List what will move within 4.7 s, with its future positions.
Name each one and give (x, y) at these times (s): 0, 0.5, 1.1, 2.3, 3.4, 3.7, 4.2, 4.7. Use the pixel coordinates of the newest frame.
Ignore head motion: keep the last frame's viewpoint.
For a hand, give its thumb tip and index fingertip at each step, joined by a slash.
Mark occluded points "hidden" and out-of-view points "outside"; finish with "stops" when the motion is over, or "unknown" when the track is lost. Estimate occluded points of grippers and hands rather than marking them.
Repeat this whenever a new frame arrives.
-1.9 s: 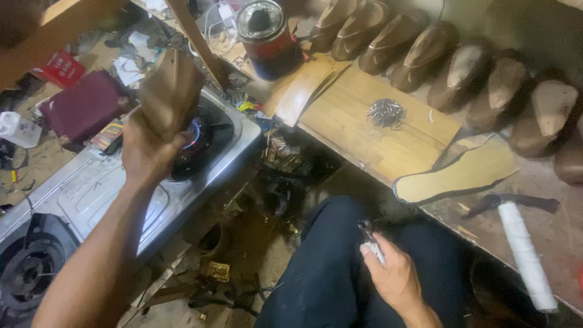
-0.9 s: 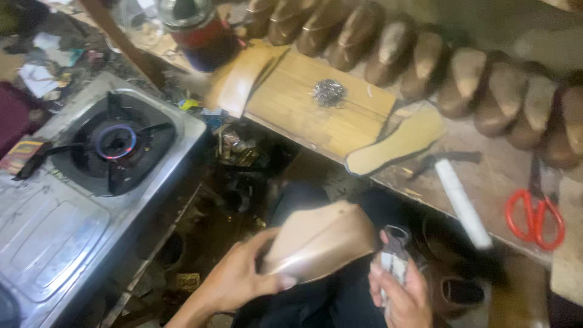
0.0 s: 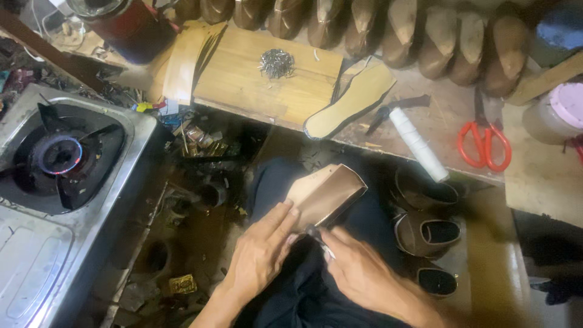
brown leather shoe on a last: (319, 200) (310, 182) (318, 183) (323, 181) (331, 181) (332, 180) (327, 183) (326, 181)
lasting pliers with white handles: (322, 244) (310, 217) (317, 217) (354, 199) (360, 202) (357, 207) (347, 203) (353, 230)
left hand: (292, 237)/(295, 209) (274, 202)/(285, 182) (298, 208)/(312, 182) (308, 196)/(319, 168) (313, 196)/(323, 160) (308, 202)/(323, 161) (293, 214)/(292, 176) (296, 212)/(294, 176)
right hand: (330, 259)/(319, 232) (318, 232)/(309, 207) (335, 231)/(326, 206) (351, 207)/(348, 192) (360, 200)/(359, 196) (352, 209)/(355, 207) (353, 220)/(357, 218) (333, 224)/(344, 213)

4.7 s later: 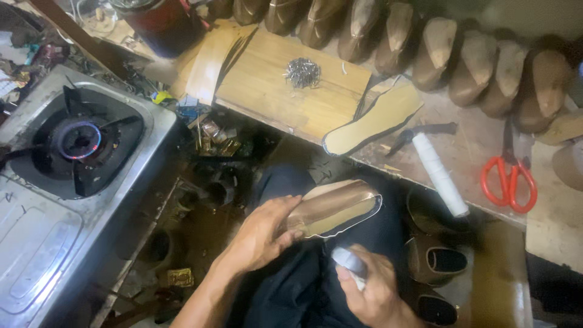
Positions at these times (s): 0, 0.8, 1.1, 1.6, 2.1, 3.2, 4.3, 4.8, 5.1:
brown leather shoe on a last: (330, 209) (334, 209) (325, 226) (324, 220) (325, 222) (337, 220) (341, 214) (346, 212) (347, 215)
lasting pliers with white handles: (351, 266) (317, 286) (324, 284) (337, 273) (327, 268) (353, 251) (347, 252) (354, 239) (383, 255)
left hand: (295, 236)/(297, 198) (331, 222)/(332, 191) (369, 229)/(383, 191) (287, 254)/(296, 222) (292, 254)/(308, 224) (315, 240)/(326, 209) (348, 220)/(346, 194) (333, 226)/(346, 189) (331, 224)/(350, 187)
right hand: (331, 256)/(344, 246) (323, 293)/(332, 287) (325, 291)/(327, 280) (335, 286)/(329, 281) (329, 282)/(330, 254) (351, 259)/(347, 249) (346, 259)/(347, 252) (358, 251)/(356, 248) (374, 246)/(370, 243)

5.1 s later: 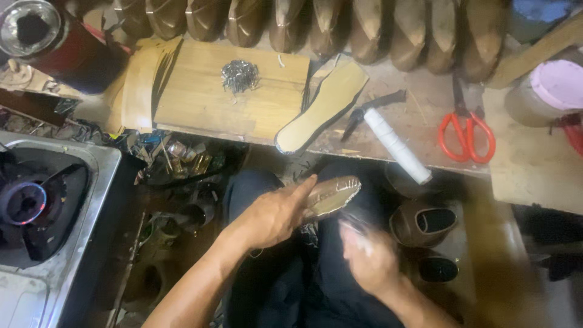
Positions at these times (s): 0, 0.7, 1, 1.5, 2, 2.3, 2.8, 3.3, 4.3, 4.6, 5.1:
brown leather shoe on a last: (317, 201) (297, 199) (295, 199) (302, 214) (295, 204) (296, 201) (294, 198) (298, 201) (310, 233) (288, 274) (149, 213)
lasting pliers with white handles: (355, 232) (333, 201) (323, 243) (309, 274) (283, 244) (322, 255) (300, 229) (324, 229) (404, 210) (336, 263) (206, 208)
left hand: (304, 214)/(313, 173) (257, 226)/(254, 196) (248, 231)/(249, 204) (269, 267)/(272, 234) (249, 240)/(256, 229) (249, 235)/(257, 226) (247, 232)/(253, 224) (244, 229)/(254, 220) (230, 244)/(243, 242) (224, 261)/(232, 248) (239, 264)/(241, 254)
right hand: (345, 226)/(342, 224) (331, 212)/(338, 216) (320, 247)/(316, 245) (315, 287)/(302, 274) (293, 260)/(290, 250) (307, 259)/(304, 243) (300, 241)/(309, 238) (312, 232)/(315, 225) (397, 216)/(392, 221) (358, 256)/(337, 257) (191, 243)/(190, 227)

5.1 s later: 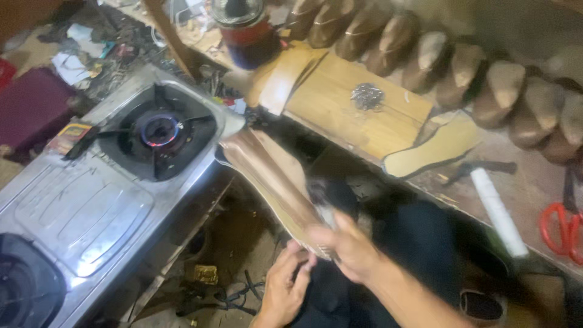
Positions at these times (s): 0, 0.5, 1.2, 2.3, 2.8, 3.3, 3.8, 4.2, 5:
brown leather shoe on a last: (275, 190) (164, 117) (163, 125) (407, 326) (399, 315) (402, 323) (405, 326) (403, 327) outside
lasting pliers with white handles: (322, 206) (202, 126) (189, 136) (448, 309) (415, 300) (432, 297) (441, 304) (413, 303) (425, 320)
left hand: (307, 268)/(311, 259) (300, 266)/(303, 255) (299, 260)/(299, 242) (422, 304)/(412, 248) (412, 274)/(411, 249) (416, 286)/(414, 253) (417, 280)/(419, 258) (417, 271)/(417, 261) (414, 282)/(418, 274)
right hand: (309, 230)/(294, 215) (175, 157)/(188, 126) (206, 172)/(190, 114) outside/(443, 294) (418, 322)/(422, 283) outside/(440, 279) (441, 322)/(436, 281) (411, 317)/(422, 278) outside/(429, 299)

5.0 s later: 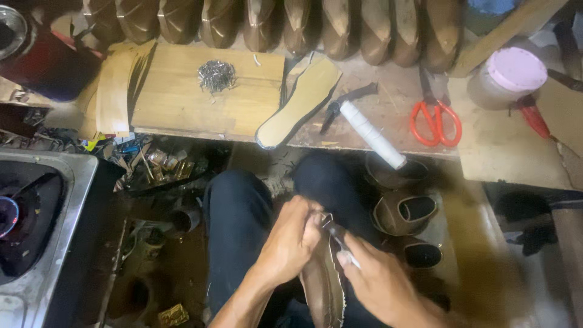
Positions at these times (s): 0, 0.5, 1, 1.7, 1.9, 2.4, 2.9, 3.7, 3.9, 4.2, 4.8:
brown leather shoe on a last: (322, 273) (321, 275) (317, 264) (318, 269) (316, 265) (290, 255) (252, 227) (267, 226) (267, 227) (272, 231) (266, 239)
lasting pliers with white handles: (342, 247) (335, 241) (333, 240) (372, 271) (329, 241) (315, 253) (282, 228) (279, 240) (276, 251) (286, 259) (287, 275)
left hand: (315, 221)/(319, 211) (307, 215)/(319, 210) (293, 203)/(310, 209) (288, 202)/(309, 209) (284, 201)/(305, 207) (248, 218)/(271, 209) (247, 226)/(241, 203) (254, 230)/(249, 210) (252, 234)/(251, 215) (263, 249)/(259, 224) (261, 263)/(259, 236)
right hand: (344, 258)/(339, 227) (339, 253)/(342, 239) (335, 249)/(345, 248) (347, 270)/(351, 253) (334, 258)/(343, 250) (313, 257)/(313, 253) (299, 243)/(277, 214) (290, 253)/(279, 217) (281, 256)/(272, 222) (300, 276)/(286, 238) (291, 295)/(281, 253)

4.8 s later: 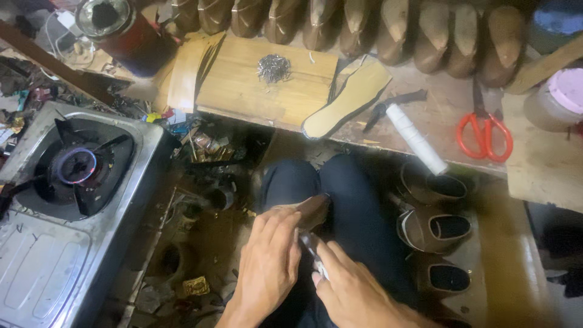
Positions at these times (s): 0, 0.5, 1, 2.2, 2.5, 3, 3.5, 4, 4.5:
brown leather shoe on a last: (302, 219) (301, 216) (304, 219) (315, 185) (314, 180) (311, 181) (318, 181) stops
lasting pliers with white handles: (315, 257) (322, 258) (308, 260) (347, 289) (347, 289) hidden hidden hidden hidden
hammer with white handle: (413, 134) (413, 134) (413, 134) (413, 134) (413, 134) (415, 125) (314, 219) (316, 212) (321, 221)
left hand: (294, 239)/(297, 214) (297, 238)/(298, 211) (287, 238)/(295, 213) (286, 215)/(274, 175) (286, 206)/(279, 176) (284, 205)/(278, 178) (287, 210)/(272, 177) (287, 207)/(273, 175) (289, 204)/(276, 172)
right hand: (316, 278)/(311, 237) (323, 277)/(316, 241) (308, 266)/(304, 239) (368, 263)/(360, 233) (395, 169)/(401, 145) (406, 134)/(416, 110) (314, 233)/(316, 205) (317, 235)/(315, 207) (322, 244)/(318, 216)

